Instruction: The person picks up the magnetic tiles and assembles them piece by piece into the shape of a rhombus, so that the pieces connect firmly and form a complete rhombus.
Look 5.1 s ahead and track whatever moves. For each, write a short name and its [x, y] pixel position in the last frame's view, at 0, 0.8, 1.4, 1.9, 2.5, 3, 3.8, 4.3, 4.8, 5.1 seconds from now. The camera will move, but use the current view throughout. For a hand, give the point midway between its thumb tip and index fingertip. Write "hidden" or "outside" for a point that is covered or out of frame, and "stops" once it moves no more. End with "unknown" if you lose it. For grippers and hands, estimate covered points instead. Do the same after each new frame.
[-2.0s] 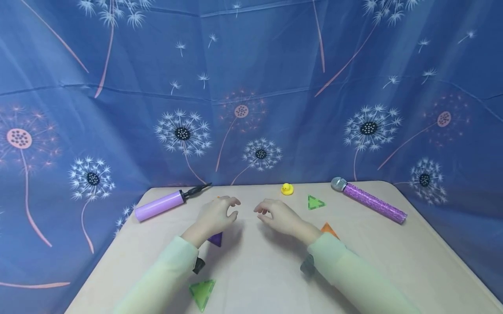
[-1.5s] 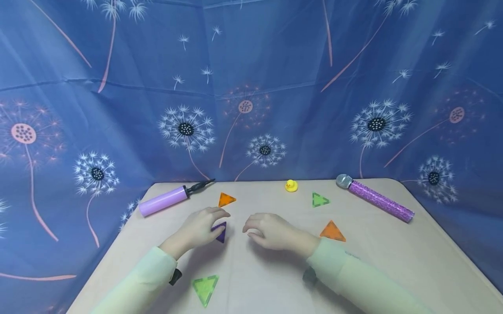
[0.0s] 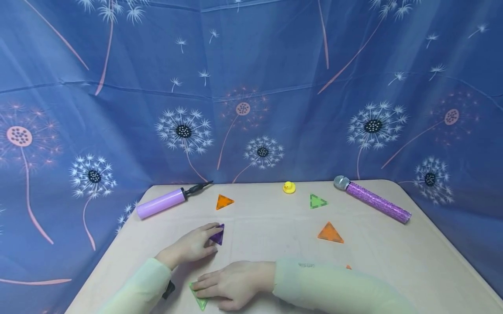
purple triangular magnetic tile: [219, 234] [217, 234] [218, 233] [218, 233] [218, 233] [218, 233] [221, 232] [242, 228] [253, 218] [257, 218]
green triangular magnetic tile: [200, 294] [233, 273] [258, 256] [264, 254] [268, 249] [271, 246] [271, 238] stops
left hand: [223, 240] [223, 239] [223, 237] [222, 238] [222, 237] [223, 237] [226, 238] [245, 227] [253, 218] [259, 216]
right hand: [209, 305] [242, 283] [265, 268] [268, 265] [271, 260] [276, 248] [280, 243] stops

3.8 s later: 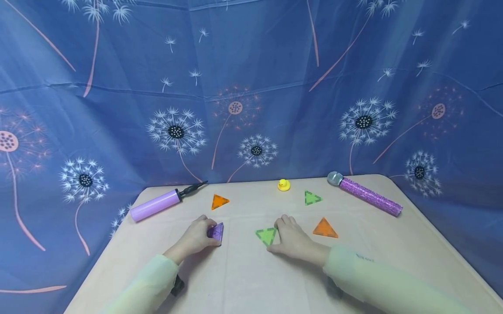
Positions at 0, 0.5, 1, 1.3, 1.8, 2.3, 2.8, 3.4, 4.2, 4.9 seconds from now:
purple triangular magnetic tile: [217, 232] [237, 227] [248, 217] [252, 217] [261, 218] [264, 219] [264, 217] stops
green triangular magnetic tile: [266, 235] [266, 235] [265, 233] [265, 232] [265, 232] [266, 232] [265, 229] stops
orange triangular magnetic tile: [219, 201] [219, 201] [219, 201] [219, 201] [219, 201] [219, 201] [219, 201] [223, 201] [222, 209] [228, 229]
left hand: [222, 237] [240, 226] [248, 217] [254, 214] [264, 214] [269, 216] [266, 218] [227, 202] [230, 228] [234, 248]
right hand: [275, 240] [275, 240] [275, 238] [274, 238] [275, 238] [274, 235] [273, 232] stops

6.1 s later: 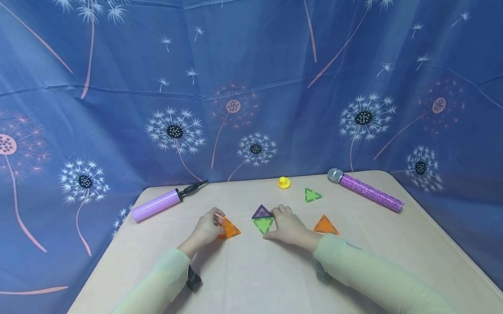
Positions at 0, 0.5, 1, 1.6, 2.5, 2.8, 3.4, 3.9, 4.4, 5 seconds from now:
orange triangular magnetic tile: [229, 229] [238, 229] [246, 229] [251, 226] [256, 223] [257, 223] [258, 221] [258, 220] [257, 221] [250, 222]
left hand: [228, 226] [237, 227] [246, 228] [252, 226] [259, 222] [260, 220] [262, 220] [261, 219] [267, 220] [259, 223]
right hand: [271, 226] [271, 226] [272, 226] [271, 226] [272, 226] [272, 226] [271, 227] [272, 228] [274, 228] [287, 226]

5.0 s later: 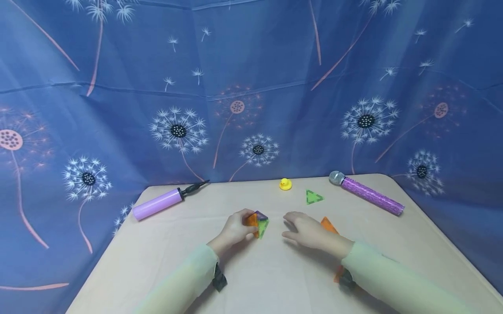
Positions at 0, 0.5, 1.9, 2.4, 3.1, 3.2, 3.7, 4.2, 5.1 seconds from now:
orange triangular magnetic tile: [328, 226] [324, 225] [288, 221] [288, 221] [290, 222] [290, 222] [290, 222] [292, 222] [288, 227]
orange triangular magnetic tile: [339, 275] [339, 275] [339, 275] [339, 275] [339, 275] [339, 275] [348, 275] [347, 272] [326, 247]
left hand: [261, 224] [255, 225] [254, 225] [254, 226] [245, 232] [243, 234] [263, 250] [298, 240] [296, 250]
right hand: [289, 227] [320, 238] [287, 237] [289, 235] [316, 241] [324, 247] [345, 274] [345, 275] [329, 250]

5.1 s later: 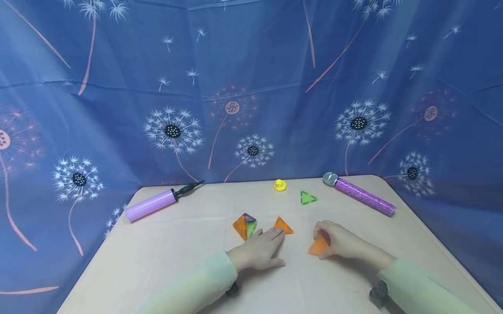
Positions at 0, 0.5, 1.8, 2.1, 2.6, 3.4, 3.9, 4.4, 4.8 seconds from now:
orange triangular magnetic tile: [319, 247] [310, 230] [291, 219] stops
right hand: [322, 250] [316, 228] [298, 217] [298, 220] [294, 221] [302, 222] [311, 211] [313, 203] [311, 201]

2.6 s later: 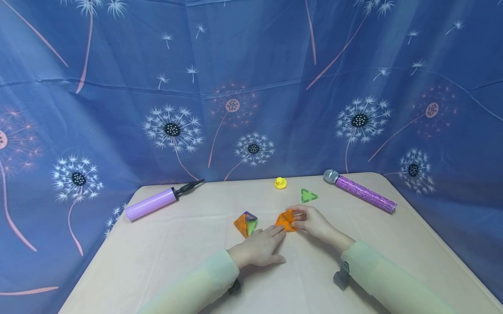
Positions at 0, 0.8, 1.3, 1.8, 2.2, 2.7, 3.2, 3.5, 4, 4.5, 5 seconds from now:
green triangular magnetic tile: [308, 195] [308, 195] [308, 195] [306, 195] [306, 196] [306, 197] [309, 207] [310, 213] [311, 215] [312, 215] [307, 217]
left hand: [291, 248] [291, 248] [291, 248] [291, 246] [290, 237] [289, 247] [291, 256] [293, 251] [293, 244] stops
right hand: [295, 219] [304, 220] [312, 209] [314, 201] [311, 199] [311, 202] [314, 213] [316, 221] [314, 223] [312, 218] [310, 214]

